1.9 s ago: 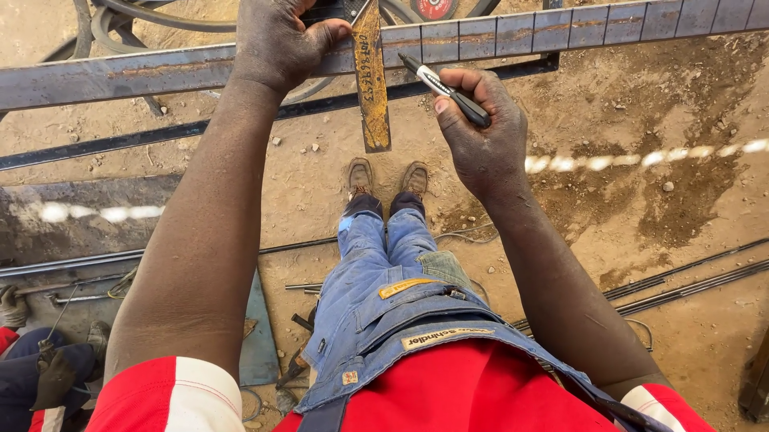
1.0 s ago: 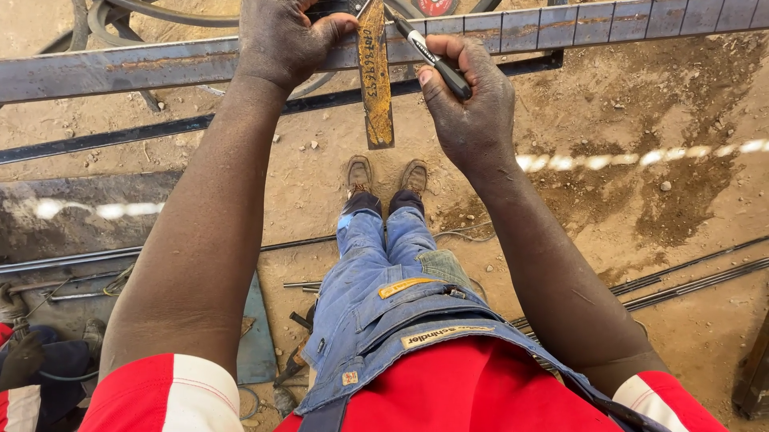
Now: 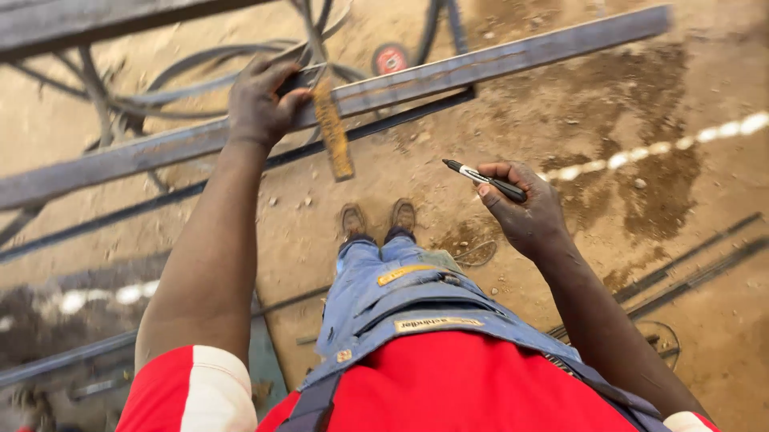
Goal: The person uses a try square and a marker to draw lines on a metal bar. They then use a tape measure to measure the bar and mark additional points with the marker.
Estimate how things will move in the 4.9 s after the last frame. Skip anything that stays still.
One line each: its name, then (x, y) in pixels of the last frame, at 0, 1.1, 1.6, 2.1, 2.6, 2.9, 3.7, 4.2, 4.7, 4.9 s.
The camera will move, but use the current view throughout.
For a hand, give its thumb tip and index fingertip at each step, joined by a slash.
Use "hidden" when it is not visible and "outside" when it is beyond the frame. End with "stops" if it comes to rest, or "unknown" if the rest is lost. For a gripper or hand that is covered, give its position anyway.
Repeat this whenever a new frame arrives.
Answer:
try square: (328, 114) (451, 164) (506, 221) (517, 215) (514, 194) (516, 190) (588, 158) (599, 161) (591, 151) (587, 155)
black and white marker: (484, 181) (491, 213) (527, 282) (534, 283) (534, 249) (545, 238) (662, 194) (680, 196) (676, 183) (671, 183)
marked square metal bar: (308, 112) (308, 112) (271, 107) (261, 95) (262, 97) (261, 95) (296, 116) (296, 116) (288, 110) (290, 107)
left hand: (312, 87)/(298, 68) (305, 149)/(281, 77) (265, 141)/(244, 113) (254, 118)/(231, 110) (257, 121)/(245, 99) (255, 121)/(244, 97) (275, 146)/(249, 121) (272, 143)/(247, 119) (259, 149)/(240, 116) (256, 149)/(243, 109)
right hand: (483, 190)/(480, 173) (466, 217)/(478, 203) (502, 282)/(526, 277) (508, 278)/(533, 277) (507, 249)/(534, 245) (518, 239)/(543, 234) (634, 198)/(660, 189) (655, 198)/(680, 191) (649, 187)/(673, 180) (647, 188)/(668, 180)

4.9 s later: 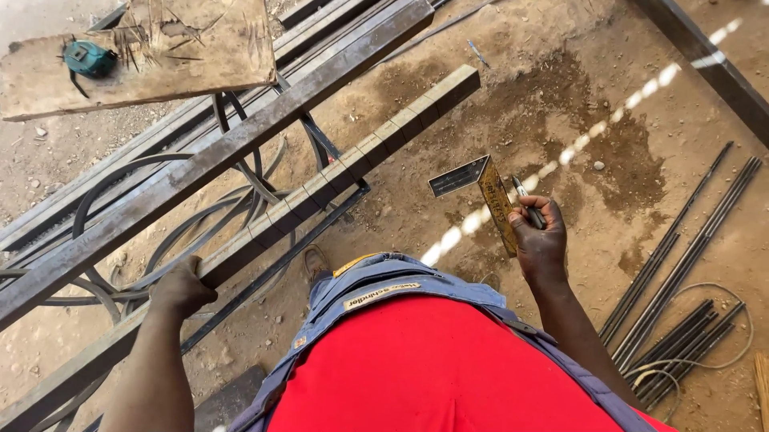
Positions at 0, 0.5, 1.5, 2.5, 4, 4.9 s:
try square: (491, 187) (495, 192) (449, 196) (186, 62) (186, 62) hidden
black and white marker: (527, 202) (529, 207) (480, 204) (456, 260) (409, 199) (369, 213)
marked square metal bar: (233, 256) (228, 248) (212, 231) (212, 231) (219, 255) (210, 262)
teal tape measure: (89, 59) (89, 59) (89, 59) (94, 56) (176, 296) (185, 304)
left hand: (220, 297)/(203, 269) (211, 291)/(203, 264) (287, 264)/(256, 237) (129, 78)/(81, 41) (197, 293)/(166, 287) (196, 307)/(166, 286)
right hand: (512, 212)/(525, 199) (513, 217)/(525, 205) (468, 218)/(474, 203) (436, 273)/(451, 259) (406, 192)/(404, 190) (359, 217)/(354, 209)

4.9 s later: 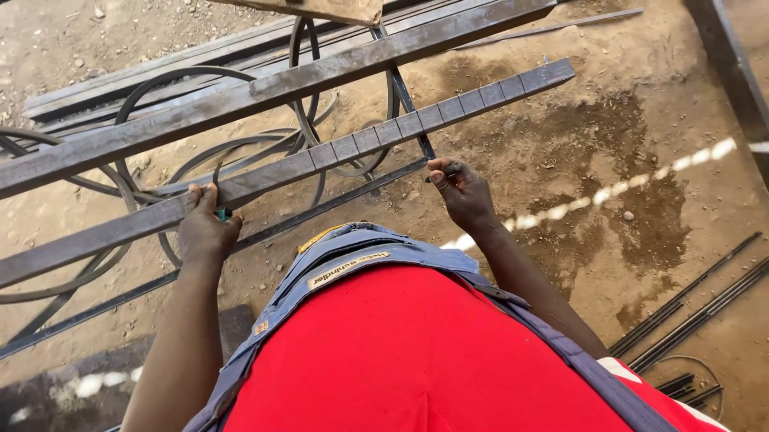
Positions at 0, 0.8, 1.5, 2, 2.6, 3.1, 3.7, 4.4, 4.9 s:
black and white marker: (445, 174) (328, 210) (314, 189) (314, 185) (293, 180) (277, 176) (289, 200) (303, 201) (313, 202)
marked square metal bar: (270, 176) (196, 198) (201, 199) (191, 198) (200, 206) (211, 204) (212, 220) (217, 222) (227, 234)
teal tape measure: (221, 214) (141, 235) (104, 268) (62, 271) (93, 280) (89, 296) hidden hidden hidden
left hand: (236, 218)/(213, 189) (211, 239)/(207, 207) (130, 235)/(148, 247) (59, 230)/(91, 258) (97, 246)/(124, 249) (110, 258)/(104, 276) (119, 267)/(113, 249) (109, 269)/(120, 255) (133, 275)/(133, 270)
right hand: (434, 174)/(431, 166) (325, 207)/(319, 195) (303, 187)/(296, 177) (308, 199)/(302, 189) (283, 168)/(284, 148) (275, 191)/(279, 170) (290, 201)/(291, 193) (322, 198)/(327, 180) (316, 219)/(314, 196)

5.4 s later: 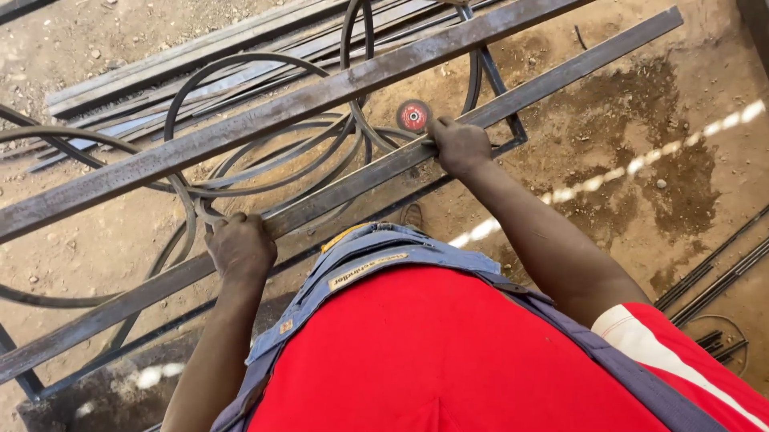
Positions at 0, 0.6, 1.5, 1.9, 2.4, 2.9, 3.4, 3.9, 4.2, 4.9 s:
try square: hidden hidden hidden hidden hidden hidden outside outside outside (434, 152)
black and white marker: (429, 143) (503, 212) (522, 181) (509, 158) (523, 144) (532, 125) (549, 151) (567, 196) (566, 181) (559, 146)
marked square metal bar: (342, 191) (330, 197) (417, 158) stops
teal tape measure: hidden hidden (451, 213) (487, 188) (418, 210) (402, 195) (361, 53) outside outside hidden
left hand: (263, 236)/(257, 229) (279, 242)/(259, 220) (480, 223)/(454, 211) (511, 201)/(490, 175) (438, 218)/(428, 198) (416, 202)/(397, 164) outside outside outside (410, 150)/(401, 129)
right hand: (433, 152)/(435, 135) (492, 212)/(492, 202) (510, 188)/(506, 177) (491, 186)/(483, 163) (505, 164)/(506, 151) (509, 135)/(507, 117) (529, 149)/(523, 145) (548, 190)/(545, 185) (543, 178)/(541, 171) (537, 148)/(530, 141)

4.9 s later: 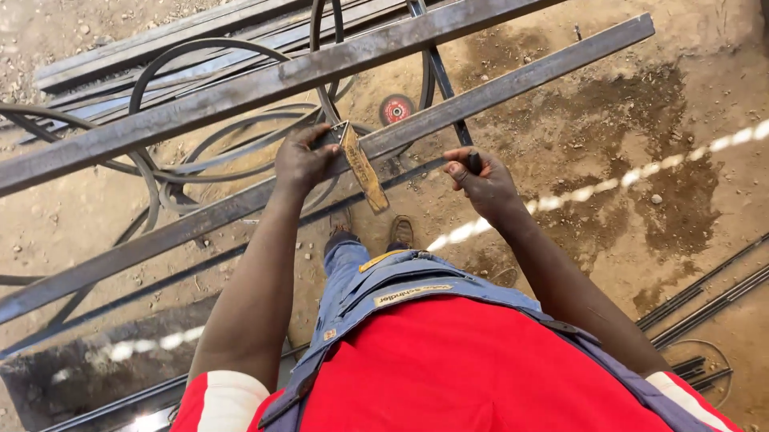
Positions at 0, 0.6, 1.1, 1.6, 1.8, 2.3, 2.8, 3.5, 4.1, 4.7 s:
try square: (357, 157) (364, 156) (367, 157) (367, 157) (366, 157) (368, 157) (350, 164) (350, 161) (319, 22) outside
black and white marker: (473, 163) (513, 200) (445, 171) (422, 160) (405, 153) (406, 178) (405, 166) (407, 166) (486, 172) (460, 173)
left hand: (337, 153)/(329, 130) (347, 143)/(335, 123) (349, 144)/(337, 123) (347, 144)/(338, 123) (349, 143)/(338, 122) (348, 141)/(338, 122) (330, 152)/(316, 130) (331, 149)/(318, 127) (302, 61)/(305, 68) outside
right hand: (450, 164)/(446, 155) (554, 173)/(507, 186) (447, 178)/(438, 161) (420, 171)/(420, 160) (404, 166)/(403, 148) (401, 185)/(403, 172) (405, 177)/(403, 160) (406, 174)/(405, 161) (486, 177)/(491, 166) (458, 181)/(467, 171)

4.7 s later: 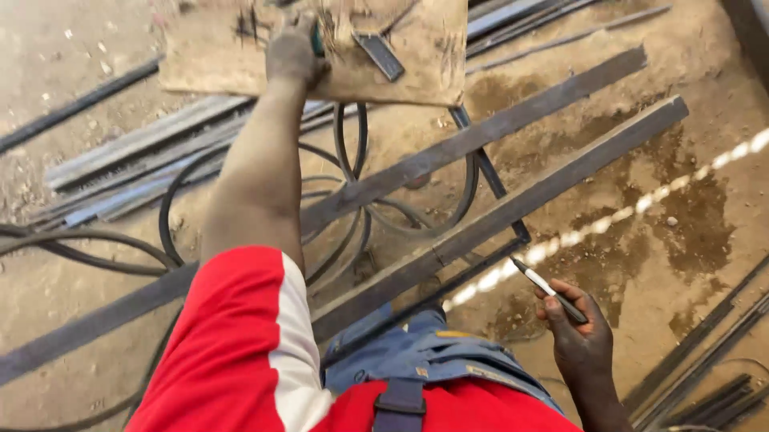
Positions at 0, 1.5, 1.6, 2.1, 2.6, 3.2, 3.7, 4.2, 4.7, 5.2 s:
black and white marker: (548, 290) (502, 308) (491, 319) (556, 308) (516, 330) (496, 271) (452, 241) (477, 241) (533, 264) (553, 264)
teal tape measure: (316, 40) outside outside outside (262, 370) (263, 365) (263, 364) (262, 360) stops
left hand: (326, 64)/(314, 20) (513, 391)/(503, 361) (511, 400)/(495, 368) (314, 410)/(308, 381) (276, 347)/(269, 334) (268, 353)/(261, 341) (275, 350)/(257, 345) (272, 348)/(257, 343) (276, 349)/(261, 343) (271, 348)/(257, 352)
right hand: (551, 302)/(552, 285) (489, 334)/(489, 327) (481, 352)/(483, 337) (522, 318)/(532, 315) (500, 330)/(496, 327) (490, 284)/(484, 281) (460, 258)/(461, 257) (478, 256)/(471, 257) (533, 276)/(520, 272) (543, 275)/(533, 270)

